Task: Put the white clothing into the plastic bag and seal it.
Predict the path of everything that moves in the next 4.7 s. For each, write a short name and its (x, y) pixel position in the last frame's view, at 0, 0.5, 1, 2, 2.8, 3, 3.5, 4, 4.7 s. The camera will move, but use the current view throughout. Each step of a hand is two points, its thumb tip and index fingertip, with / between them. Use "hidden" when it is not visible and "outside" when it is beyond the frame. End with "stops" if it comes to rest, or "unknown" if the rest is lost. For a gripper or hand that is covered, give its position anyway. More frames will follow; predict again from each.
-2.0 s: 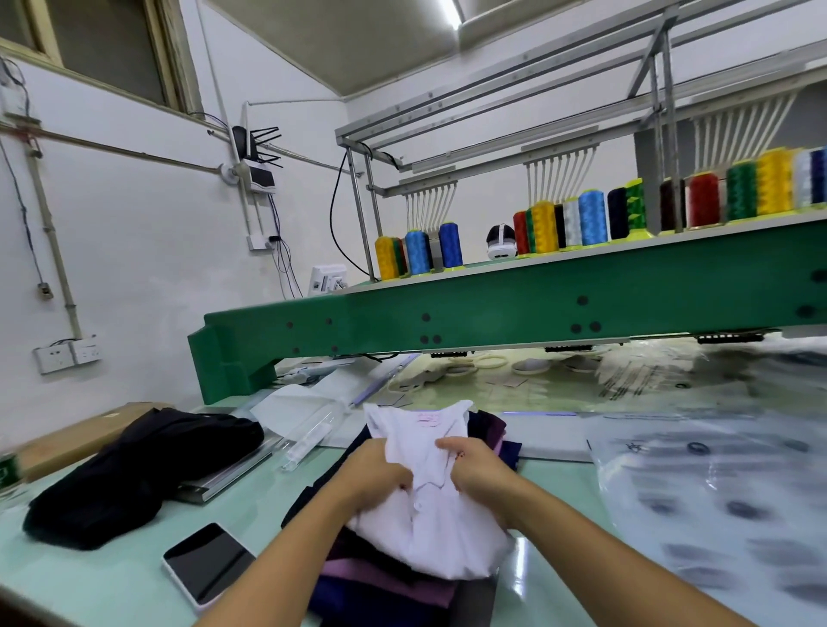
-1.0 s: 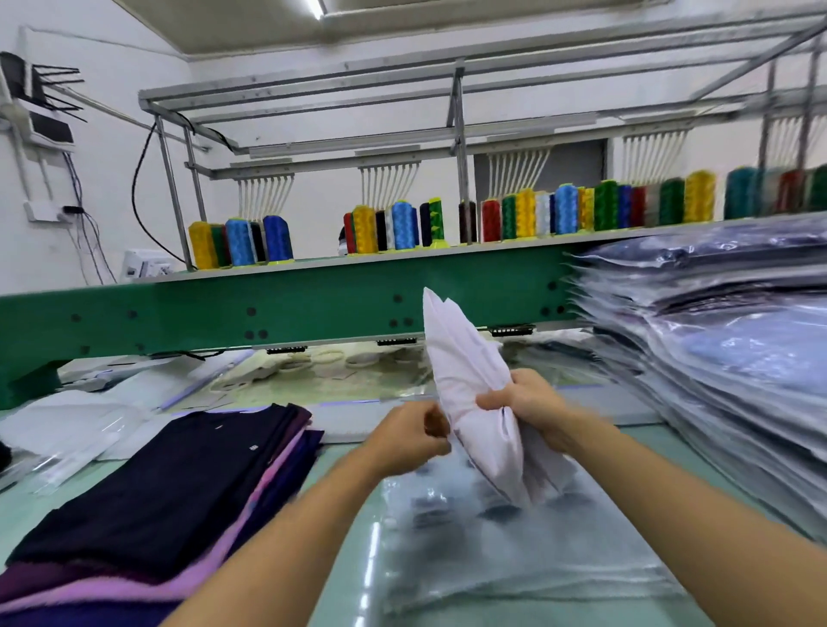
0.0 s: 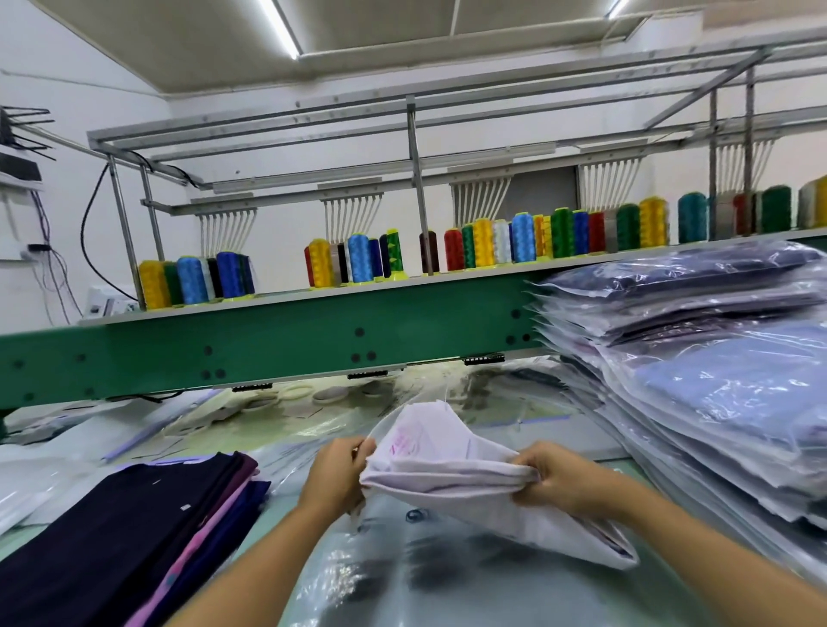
white folded shirt: (478, 481) (496, 484) (473, 491) (431, 467) (412, 483) (412, 486) (409, 473) (409, 490) (417, 492)
clear plastic zip bag: (433, 472) (439, 461) (439, 433) (409, 460) (411, 489) (411, 489) (407, 478) (407, 498) (416, 499)
left hand: (365, 458)/(369, 472) (421, 426)/(409, 446) (453, 419)/(464, 394) (365, 546)/(394, 458) (370, 546)/(386, 502) (373, 535)/(372, 525) (381, 527)/(361, 526) (309, 571)/(329, 573) (349, 481)/(351, 462)
right hand: (521, 501)/(519, 504) (519, 476)/(517, 466) (458, 455)/(456, 449) (426, 442)/(438, 432) (469, 553)/(469, 542) (477, 536)/(478, 526) (510, 520)/(503, 514) (517, 543)/(503, 544) (468, 459)/(470, 444)

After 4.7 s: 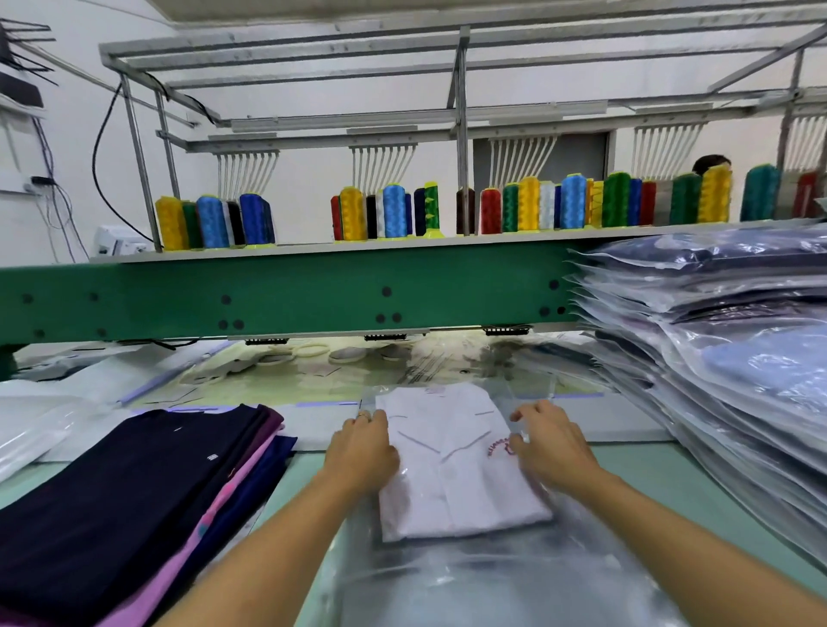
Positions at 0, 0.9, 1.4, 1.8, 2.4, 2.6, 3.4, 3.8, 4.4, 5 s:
white folded shirt: (452, 459) (455, 478) (441, 451) (436, 462) (441, 465) (446, 466) (450, 467) (435, 467) (454, 463) (466, 450)
clear plastic zip bag: (452, 465) (455, 478) (441, 464) (437, 472) (442, 480) (443, 483) (443, 475) (428, 470) (446, 466) (454, 452)
left hand: (383, 442)/(383, 424) (420, 406)/(395, 394) (431, 447)/(415, 415) (412, 505)/(368, 472) (380, 503)/(323, 520) (362, 496)/(329, 522) (365, 487)/(338, 493) (318, 475)/(301, 488) (311, 483)/(320, 479) (461, 480)/(410, 469)
right hand: (508, 430)/(509, 414) (457, 403)/(471, 388) (457, 440)/(454, 402) (475, 502)/(474, 460) (454, 504)/(459, 459) (426, 530)/(423, 484) (382, 512)/(403, 521) (495, 508)/(510, 512) (536, 493)/(559, 506) (535, 509)/(545, 513)

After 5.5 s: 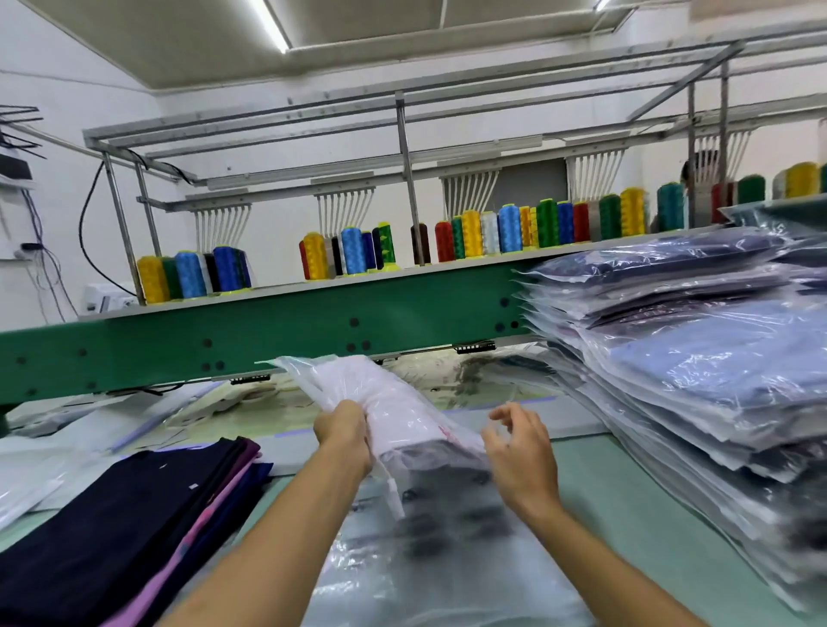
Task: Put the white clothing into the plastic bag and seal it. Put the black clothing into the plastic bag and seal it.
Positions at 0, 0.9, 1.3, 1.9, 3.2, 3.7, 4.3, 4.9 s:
white folded shirt: (388, 411) (537, 311) (706, 315) (765, 344) (772, 349) (651, 345) stops
clear plastic zip bag: (388, 416) (532, 325) (699, 325) (755, 348) (762, 352) (645, 345) stops
clear plastic zip bag: hidden hidden hidden hidden hidden (589, 441) (405, 483) (396, 474)
left hand: (360, 428)/(358, 408) (450, 334)/(459, 322) (625, 341)/(624, 329) (721, 316)/(694, 288) (712, 337)/(683, 327) (498, 341)/(491, 336) (412, 527)/(375, 496) (360, 484)/(348, 497)
right hand: (491, 430)/(490, 424) (650, 256)/(652, 257) outside (802, 298)/(772, 281) outside/(822, 310) (516, 344)/(522, 347) (416, 518)/(425, 517) (460, 486)/(465, 470)

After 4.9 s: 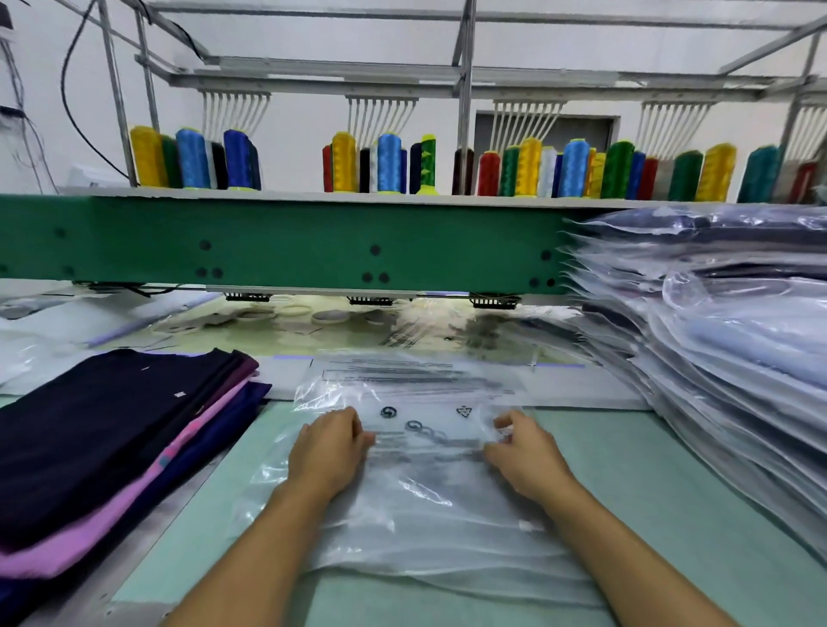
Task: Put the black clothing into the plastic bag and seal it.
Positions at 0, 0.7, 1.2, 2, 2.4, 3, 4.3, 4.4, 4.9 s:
clear plastic zip bag: (413, 420) (389, 427) (390, 425) (424, 405) (430, 415) (420, 422) (426, 444) (426, 440) (422, 437)
black folded shirt: (97, 433) (97, 433) (97, 433) (97, 433) (97, 433) (97, 433) (97, 433) (97, 433) (85, 420)
left hand: (371, 425)/(355, 437) (498, 468)/(490, 461) (469, 441)/(458, 438) (284, 432)/(299, 418) (364, 438)/(351, 442) (371, 419)/(362, 418) (421, 458)/(390, 467) (369, 443)/(364, 441) (117, 467)/(97, 449)
right hand: (488, 445)/(493, 428) (489, 421)/(495, 417) (482, 435)/(480, 426) (538, 419)/(544, 419) (539, 420)/(537, 420) (457, 432)/(451, 427) (454, 463)/(466, 460) (437, 455)/(447, 450) (257, 423)/(249, 424)

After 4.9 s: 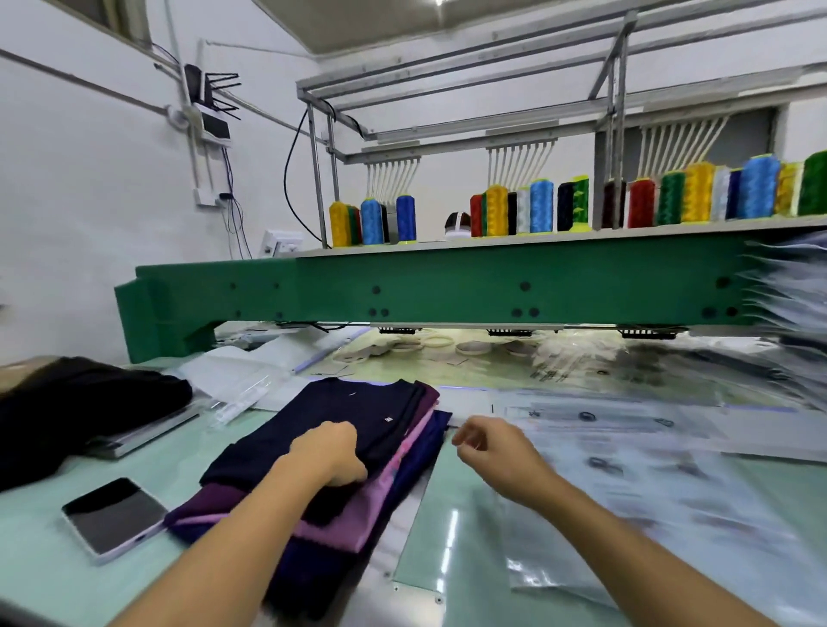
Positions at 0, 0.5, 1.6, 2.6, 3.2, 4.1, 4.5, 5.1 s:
clear plastic zip bag: (620, 465) (620, 465) (620, 465) (620, 465) (620, 465) (605, 429) (584, 430) (614, 431)
black folded shirt: (323, 433) (323, 440) (349, 454) (561, 424) (813, 498) (735, 518) (712, 525) (670, 515)
left hand: (361, 473)/(345, 457) (329, 413)/(316, 413) (314, 437)/(315, 425) (563, 390)/(534, 343) (554, 458)/(577, 455) (658, 438)/(654, 412) (608, 437)/(627, 429) (637, 417)/(638, 391)
right hand: (467, 448)/(459, 448) (378, 412)/(380, 407) (378, 420)/(374, 405) (543, 378)/(537, 381) (770, 454)/(758, 428) (728, 451)/(698, 459) (721, 482)/(657, 460) (653, 473)/(644, 446)

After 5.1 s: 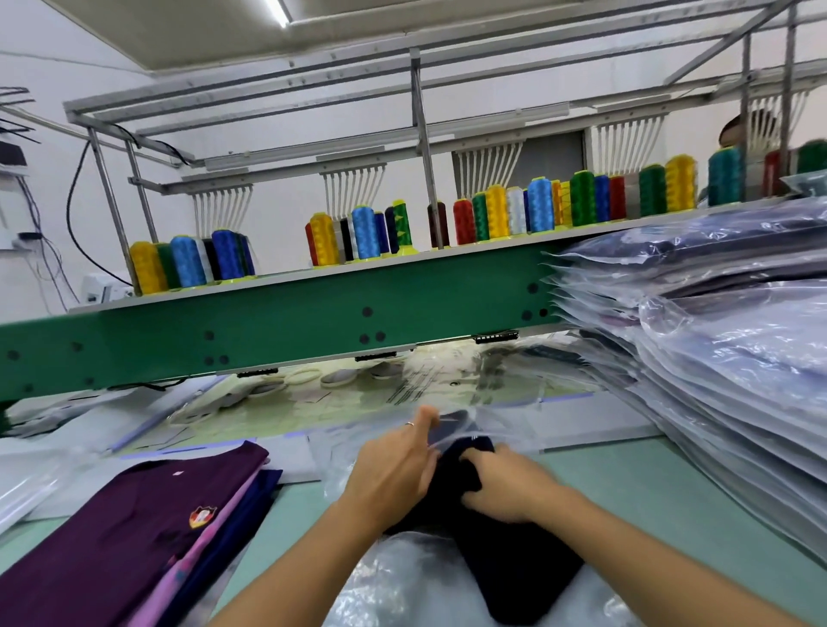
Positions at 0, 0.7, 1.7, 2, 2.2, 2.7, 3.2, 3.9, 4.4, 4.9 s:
clear plastic zip bag: (420, 465) (424, 466) (416, 479) (412, 478) (415, 474) (413, 478) (424, 489) (444, 514) (439, 492) (445, 503)
black folded shirt: (491, 530) (438, 485) (411, 479) (411, 477) (406, 475) (411, 487) (420, 493) (442, 523) (439, 495) (443, 506)
left hand: (440, 446)/(439, 418) (461, 406)/(468, 408) (450, 459)/(459, 448) (434, 487)/(448, 462) (431, 533)/(422, 499) (391, 542)/(368, 549) (331, 555)/(339, 546) (324, 509)/(326, 495) (414, 432)/(409, 412) (393, 438)/(363, 431)
right hand: (466, 496)/(464, 466) (433, 421)/(418, 415) (425, 513)/(419, 492) (434, 497)/(433, 457) (434, 521)/(441, 476) (511, 542)/(502, 485) (559, 504)/(538, 503) (520, 464)/(518, 473) (419, 433)/(417, 412) (461, 428)/(472, 412)

